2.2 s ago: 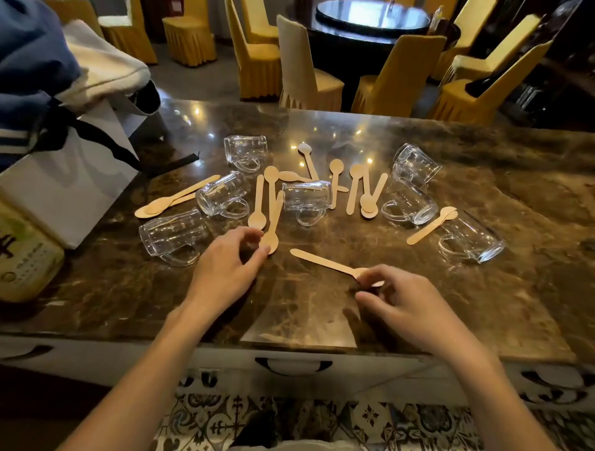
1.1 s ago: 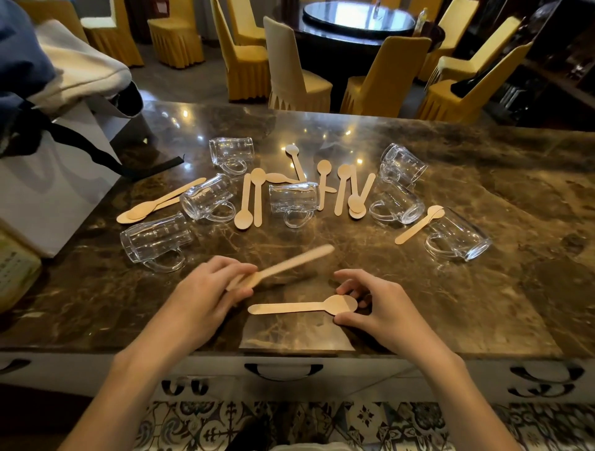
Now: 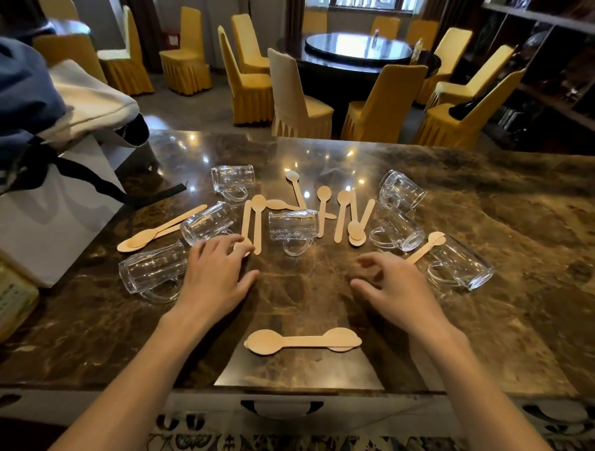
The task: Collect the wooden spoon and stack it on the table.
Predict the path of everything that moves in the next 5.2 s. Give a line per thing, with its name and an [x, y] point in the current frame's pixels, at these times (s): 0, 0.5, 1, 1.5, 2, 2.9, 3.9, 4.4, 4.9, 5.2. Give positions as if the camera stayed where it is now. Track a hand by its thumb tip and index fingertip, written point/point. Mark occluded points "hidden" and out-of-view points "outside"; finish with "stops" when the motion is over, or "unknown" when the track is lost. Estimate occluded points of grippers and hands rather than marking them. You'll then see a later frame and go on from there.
wooden spoon: [363, 219] [368, 213] [360, 207] [348, 171] [295, 317] [300, 329] stops
wooden spoon: [246, 226] [250, 219] [250, 218] [256, 218] [267, 231] [297, 323] [291, 310] stops
wooden spoon: [354, 217] [354, 217] [354, 217] [354, 217] [354, 217] [354, 217] [361, 223] [351, 215] [351, 213] [343, 208]
left hand: [261, 266]/[254, 240] [266, 242]/[253, 225] [271, 249]/[258, 230] [252, 244]/[252, 216] [241, 268]/[260, 232] [254, 334]/[285, 308] [271, 244]/[251, 236] [254, 234]/[249, 237] [259, 237]/[246, 242] [253, 237]/[244, 244]
right hand: [347, 279]/[353, 254] [353, 223]/[362, 218] [354, 218]/[357, 213] [354, 203]/[356, 183] [330, 326]/[312, 305] [343, 351]/[335, 302] [352, 223]/[363, 217] [355, 221]/[359, 219] [352, 220]/[364, 221] [346, 214]/[347, 214]

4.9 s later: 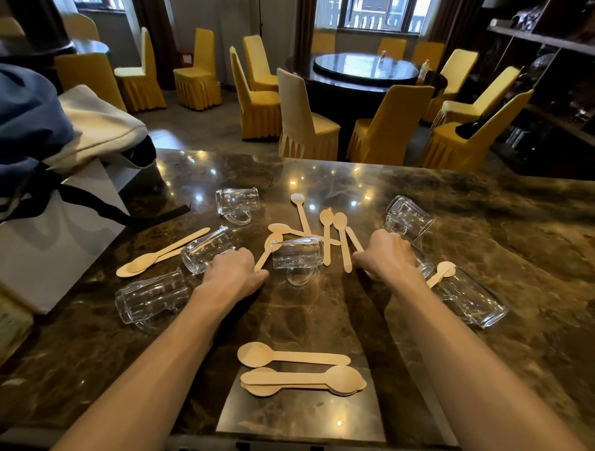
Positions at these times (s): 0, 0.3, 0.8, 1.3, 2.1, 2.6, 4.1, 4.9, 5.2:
wooden spoon: [358, 247] [351, 244] [296, 350] [298, 366] [310, 359] stops
wooden spoon: [262, 259] [256, 265] [244, 255] [296, 324] [295, 361] [296, 347] stops
wooden spoon: [344, 242] [344, 242] [344, 242] [344, 242] [344, 242] [348, 244] [348, 244] [329, 234] [302, 292]
wooden spoon: [302, 214] [302, 214] [302, 214] [302, 214] [302, 214] [302, 214] [307, 203] [341, 184] [325, 237]
left hand: [262, 269]/[249, 274] [257, 269]/[247, 276] [239, 256]/[236, 258] [271, 325]/[285, 314] [283, 358]/[298, 343] [294, 214]/[289, 216] [307, 205]/[305, 208] [322, 196]/[333, 185] [297, 252]/[317, 232]
right hand: [359, 255]/[372, 257] [353, 252]/[354, 251] [309, 355]/[301, 343] [312, 368]/[301, 350] [341, 320]/[340, 313] [349, 256]/[355, 259] [348, 249]/[354, 253] [352, 247]/[345, 240] [329, 305]/[319, 289]

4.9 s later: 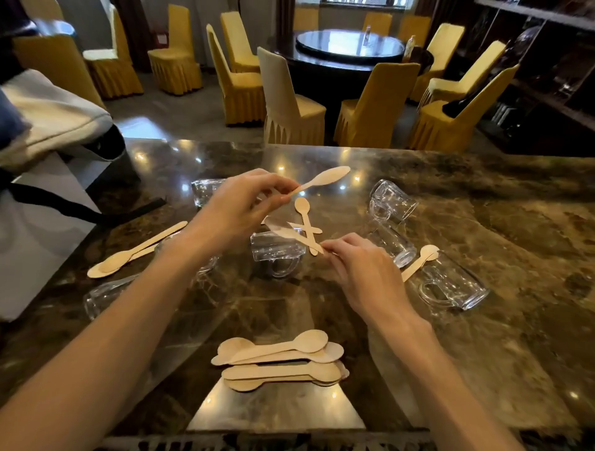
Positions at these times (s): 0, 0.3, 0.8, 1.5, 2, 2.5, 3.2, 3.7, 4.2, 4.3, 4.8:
wooden spoon: [299, 237] [271, 304] [270, 374] [261, 378] [261, 378] [261, 378] [261, 378] [261, 378] [261, 378] [261, 378] hidden
wooden spoon: [307, 185] [289, 246] [268, 354] [261, 373] [232, 368] [232, 368] [232, 368] [232, 368] [232, 368] [232, 368] hidden
wooden spoon: [308, 226] [308, 226] [308, 226] [308, 226] [308, 226] [300, 235] [299, 229] [279, 216] [242, 345] [245, 355] hidden
wooden spoon: [142, 245] [142, 245] [142, 245] [142, 245] [141, 250] [140, 255] [140, 237] [150, 205] [210, 290] [220, 307] [267, 384]
left hand: [288, 198]/[300, 185] [263, 261]/[283, 238] [252, 356]/[271, 334] [253, 373]/[270, 349] [179, 245]/[182, 234] [154, 251]/[151, 241] [147, 234]/[148, 230] [159, 207]/[165, 196] [212, 291]/[235, 274] [225, 311]/[246, 293] [278, 373]/[294, 349]
right hand: [325, 250]/[318, 242] [302, 314]/[291, 297] [288, 370]/[280, 351] [294, 375]/[299, 363] [294, 246]/[305, 243] [291, 233]/[303, 233] [301, 234]/[307, 234] [287, 227]/[290, 223] [261, 347]/[255, 336] [265, 359]/[259, 346] [280, 393]/[275, 333]

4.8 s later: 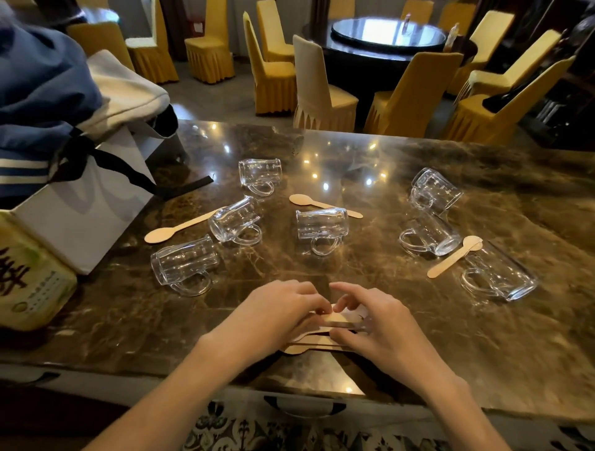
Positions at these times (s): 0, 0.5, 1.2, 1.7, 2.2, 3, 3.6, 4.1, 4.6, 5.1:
wooden spoon: [321, 319] [298, 301] [298, 301] [298, 301] [298, 301] [298, 301] hidden hidden hidden hidden
wooden spoon: [325, 206] [325, 206] [322, 202] [316, 198] [317, 196] [298, 230] [300, 311] [305, 309] [319, 307] [319, 307]
wooden spoon: [186, 224] [186, 224] [185, 220] [180, 216] [179, 204] [259, 165] [294, 276] [297, 291] [317, 295] [317, 295]
left hand: [328, 314]/[341, 296] [295, 270]/[302, 257] [186, 225]/[180, 212] [176, 218]/[176, 217] [175, 210]/[174, 206] [243, 182]/[250, 173] [288, 273]/[292, 268] [294, 287]/[299, 285] [291, 264]/[301, 261] [285, 254]/[298, 248]
right hand: [329, 331]/[326, 280] [326, 271]/[325, 243] [311, 200]/[316, 196] [301, 202]/[312, 196] [314, 192]/[315, 189] [295, 231]/[290, 226] [296, 306]/[288, 294] [303, 309]/[294, 296] [426, 265]/[418, 259] [436, 261]/[423, 256]

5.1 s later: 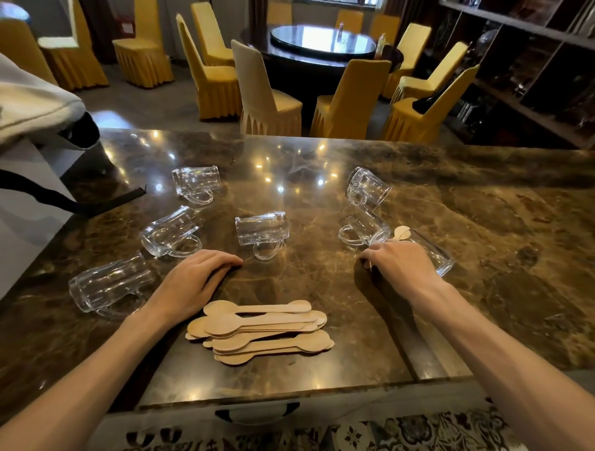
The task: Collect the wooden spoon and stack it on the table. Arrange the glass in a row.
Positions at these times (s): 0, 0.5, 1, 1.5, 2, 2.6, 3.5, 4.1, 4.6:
wooden spoon: [389, 246] [382, 240] [343, 261] [297, 286] [250, 311] stops
small glass mug: [112, 282] [112, 282] [112, 282] [112, 282] [112, 282] [101, 285] [102, 259] [239, 194] [250, 189]
small glass mug: [261, 229] [261, 229] [261, 229] [261, 229] [261, 229] [259, 228] [261, 221] [283, 194] [281, 191]
left hand: [228, 268]/[241, 261] [228, 263]/[242, 257] [228, 264]/[243, 257] [228, 268]/[242, 262] [194, 270]/[207, 256] [104, 306]/[83, 262] [108, 276]/[101, 222] [255, 194]/[243, 163] [268, 187]/[255, 160]
right hand: [371, 258]/[361, 255] [382, 246]/[373, 237] [296, 275]/[269, 244] [213, 329]/[210, 322] [245, 260]/[243, 248] [256, 245]/[262, 208] [259, 230]/[269, 199] [267, 202]/[282, 172] [269, 194]/[279, 166]

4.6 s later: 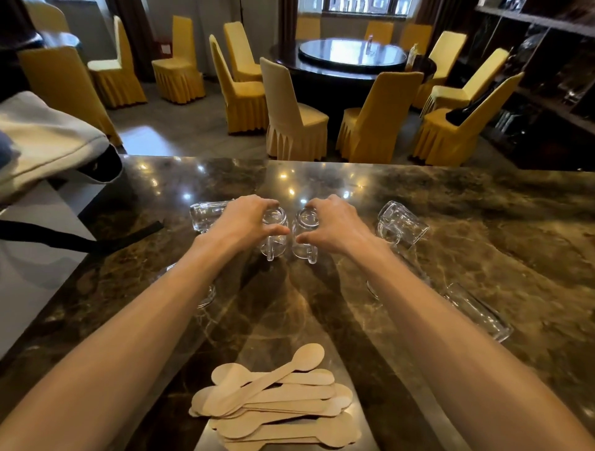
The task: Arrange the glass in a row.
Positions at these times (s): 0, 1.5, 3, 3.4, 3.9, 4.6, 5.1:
small glass mug: [178, 277] [185, 273] [233, 239] [238, 233] [241, 231] stops
small glass mug: hidden [399, 273] [351, 238] [345, 231] stops
left hand: [293, 230]/[280, 198] [184, 298]/[164, 259] [242, 239]/[244, 202] [249, 231]/[252, 197] [254, 229]/[257, 196] [194, 217]/[182, 203] [212, 228]/[201, 204]
right hand: [294, 237]/[306, 205] [389, 284]/[417, 259] [344, 238]/[350, 206] [339, 230]/[341, 202] [334, 227]/[334, 203] [402, 209]/[417, 197] [399, 240]/[415, 220]

